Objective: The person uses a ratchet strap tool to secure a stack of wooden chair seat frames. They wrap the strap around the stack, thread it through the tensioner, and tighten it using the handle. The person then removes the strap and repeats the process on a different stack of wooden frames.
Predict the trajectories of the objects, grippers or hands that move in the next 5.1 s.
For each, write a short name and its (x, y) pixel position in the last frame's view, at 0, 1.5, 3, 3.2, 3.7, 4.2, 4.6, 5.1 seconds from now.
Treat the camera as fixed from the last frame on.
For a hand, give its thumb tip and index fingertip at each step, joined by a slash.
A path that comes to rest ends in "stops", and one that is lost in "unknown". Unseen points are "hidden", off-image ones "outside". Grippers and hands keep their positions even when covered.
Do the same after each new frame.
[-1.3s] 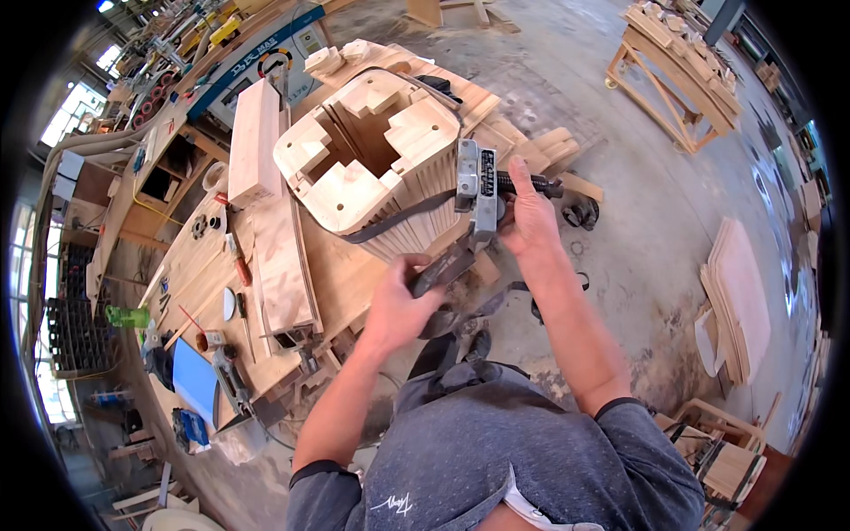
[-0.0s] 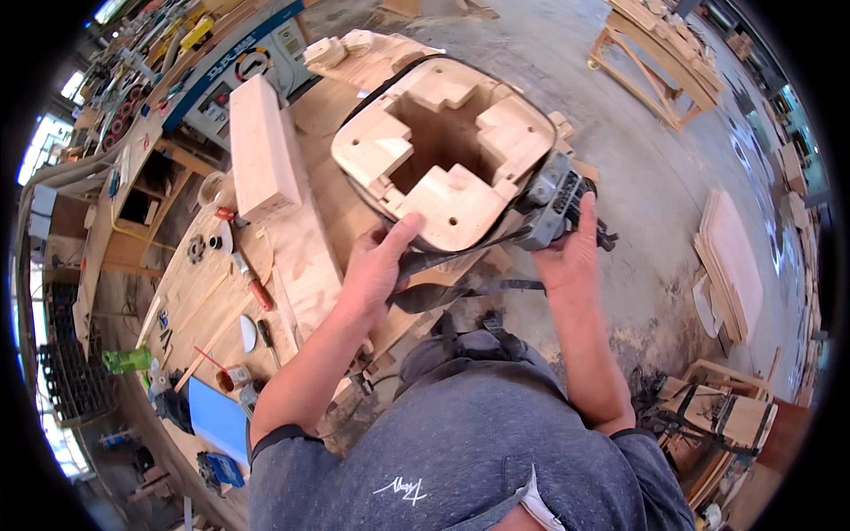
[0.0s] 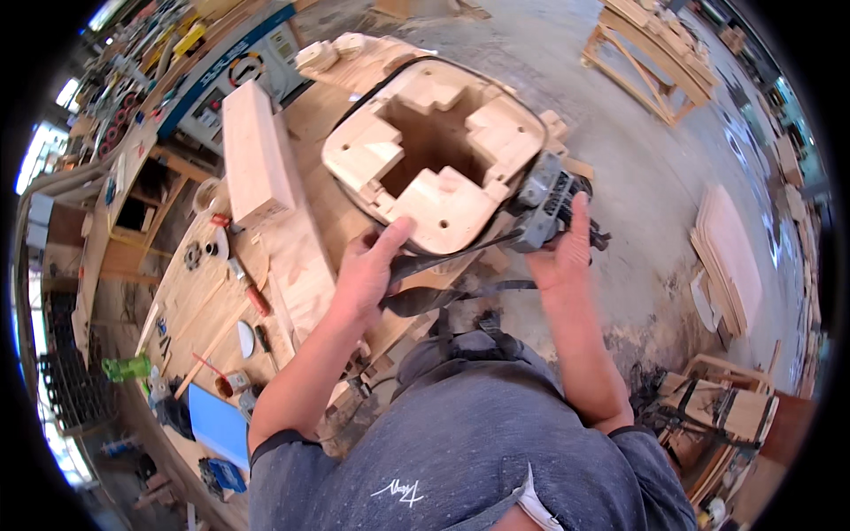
metal crank band clamp with black strap: (546, 204) (527, 203) (531, 201) (530, 201) (535, 202) (531, 200) stops
left hand: (405, 216)/(401, 243) (488, 244)/(482, 170) (444, 86)/(435, 55) (470, 104)/(471, 64) (340, 126)/(342, 139) (472, 315)/(453, 282) (483, 290)/(445, 268) (474, 283)/(427, 258)
right hand: (581, 192)/(548, 193) (565, 215)/(530, 201) (519, 214)/(516, 207) (518, 217)/(518, 212) (522, 217)/(518, 211) (521, 213)/(516, 204) stops

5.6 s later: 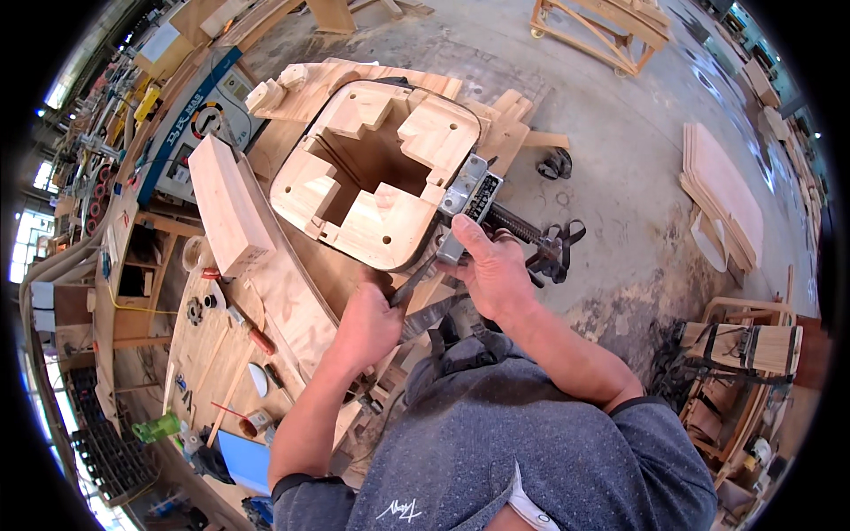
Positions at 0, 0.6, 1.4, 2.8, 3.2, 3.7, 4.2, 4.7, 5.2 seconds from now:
metal crank band clamp with black strap: (473, 198) (472, 209) (471, 212) (475, 222) (477, 221) (477, 220) (477, 224) (478, 218) (482, 218)
left hand: (408, 290)/(387, 266) (403, 307)/(386, 289) (392, 304)/(380, 286) (393, 310)/(381, 281) (395, 311)/(384, 284) (395, 311)/(383, 283) (395, 314)/(381, 286) (396, 312)/(386, 291) (401, 318)/(367, 266)
right hand: (461, 219)/(455, 210) (466, 228)/(456, 218) (476, 241)/(460, 234) (555, 251)/(548, 275) (555, 262)/(556, 245) (544, 276)/(557, 256) (542, 278)/(558, 245) (543, 280)/(556, 249) (539, 275)/(552, 255)

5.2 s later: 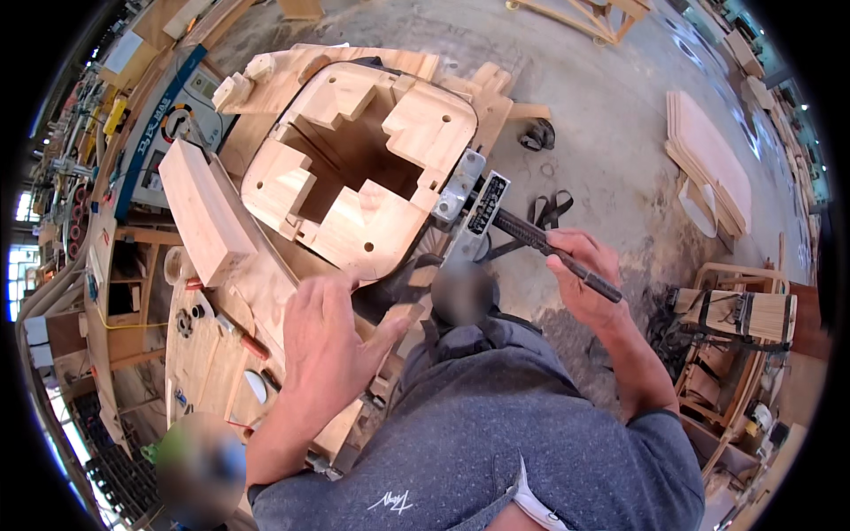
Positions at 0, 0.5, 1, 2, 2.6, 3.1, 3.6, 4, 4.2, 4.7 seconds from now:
metal crank band clamp with black strap: (475, 204) (475, 203) (472, 205) (494, 205) (495, 214) (485, 217) stops
left hand: (398, 322)/(356, 271) (475, 248)/(412, 202) (464, 251)/(417, 198) (294, 249)/(312, 219) (299, 247)/(308, 223) (387, 99)/(405, 73) (391, 104)/(398, 79) (290, 132)/(271, 124) (293, 138)/(269, 145) (297, 131)/(278, 139)
right hand: (541, 262)/(554, 241) (538, 260)/(550, 244) (538, 260)/(546, 249) (570, 199)/(548, 211) (568, 203)/(548, 218) stops

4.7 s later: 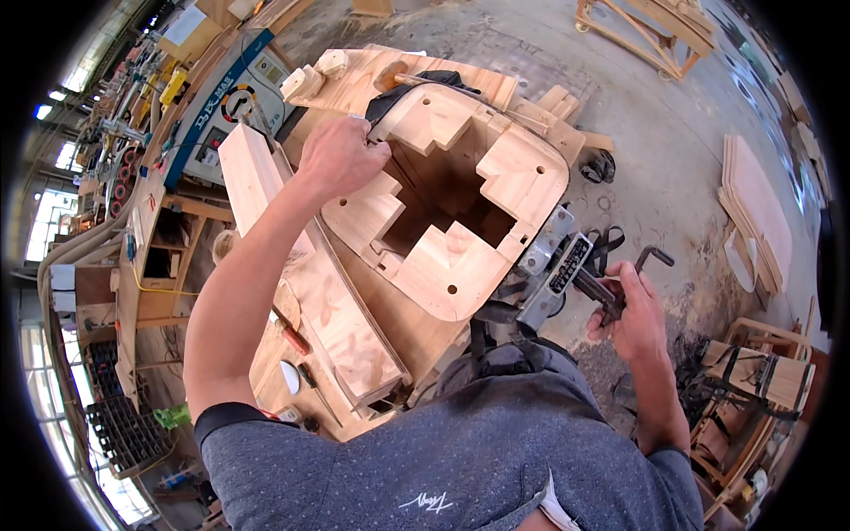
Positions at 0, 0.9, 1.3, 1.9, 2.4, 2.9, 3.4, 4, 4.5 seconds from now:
left hand: (383, 145)/(360, 149) (547, 275)/(560, 183) (545, 265)/(558, 184) (534, 254)/(555, 180) (534, 253)/(553, 182) (538, 253)/(555, 186) (546, 256)/(553, 191) (541, 249)/(553, 186) (561, 369)/(558, 355)
right hand: (631, 263)/(609, 272) (613, 284)/(612, 268) (595, 317)/(622, 283) (625, 287)/(609, 281) (587, 346)/(607, 318) (634, 258)/(616, 273) (612, 304)/(629, 273) (616, 292)/(592, 302) (568, 357)/(602, 316)

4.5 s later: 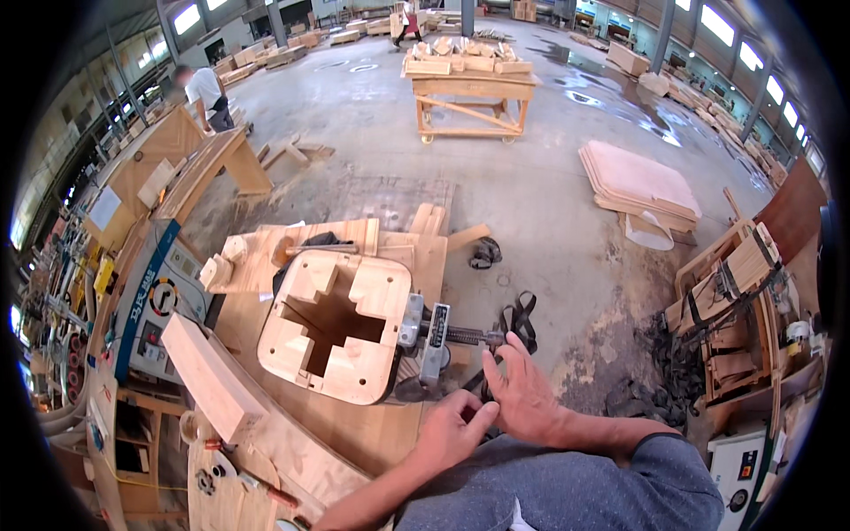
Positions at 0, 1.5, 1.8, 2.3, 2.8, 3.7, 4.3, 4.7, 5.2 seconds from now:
fluted hollow wooden column: (335, 325) (335, 325) (335, 325) (335, 325) (335, 325) (332, 418) (339, 334) (350, 288) (351, 300)
metal crank band clamp with black strap: (430, 335) (427, 334) (432, 331) (427, 354) (410, 363) (401, 522) (397, 452) (432, 374) (440, 366)
left hand: (487, 407)/(480, 400) (511, 344)/(514, 318) (497, 360)/(507, 329) (519, 380)/(502, 355) (337, 393)/(306, 413) (294, 519)/(297, 508) (346, 440)/(355, 423) (390, 344)/(401, 326) (415, 343)/(427, 325)
right hand: (491, 397)/(491, 351) (488, 365)/(493, 356) (484, 314)/(493, 312) (476, 317)/(482, 330) (403, 304)/(405, 319) (366, 342)/(370, 360) (363, 244)/(355, 253) (326, 245)/(339, 234) (310, 278)/(324, 265)

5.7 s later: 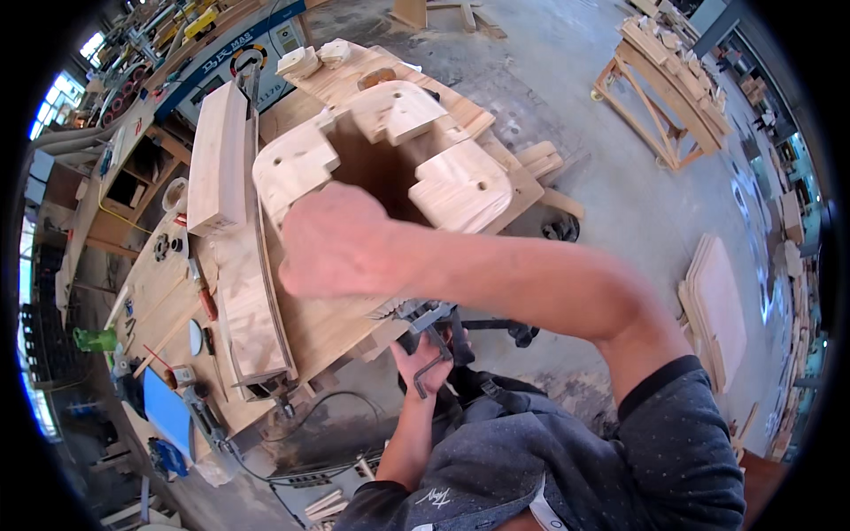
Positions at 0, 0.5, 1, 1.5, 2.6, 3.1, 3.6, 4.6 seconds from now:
fluted hollow wooden column: (385, 179) (362, 191) (351, 167) (378, 199) (350, 226) stops
metal crank band clamp with black strap: (428, 319) (426, 326) (416, 303) (425, 317) (446, 327) stops
left hand: (397, 337)/(435, 319) (409, 320)/(434, 311) (399, 310)/(434, 301) (413, 324)/(441, 313) (402, 364)/(409, 372) (544, 204)/(548, 182) (526, 202)/(519, 190) (531, 198)/(531, 190)
right hand: (308, 264)/(319, 253) (298, 283)/(306, 272) (266, 254)/(270, 233) (288, 275)/(297, 268) (427, 375)/(428, 357) (555, 313)/(556, 316) (547, 252)/(546, 245) (567, 241)/(565, 240)

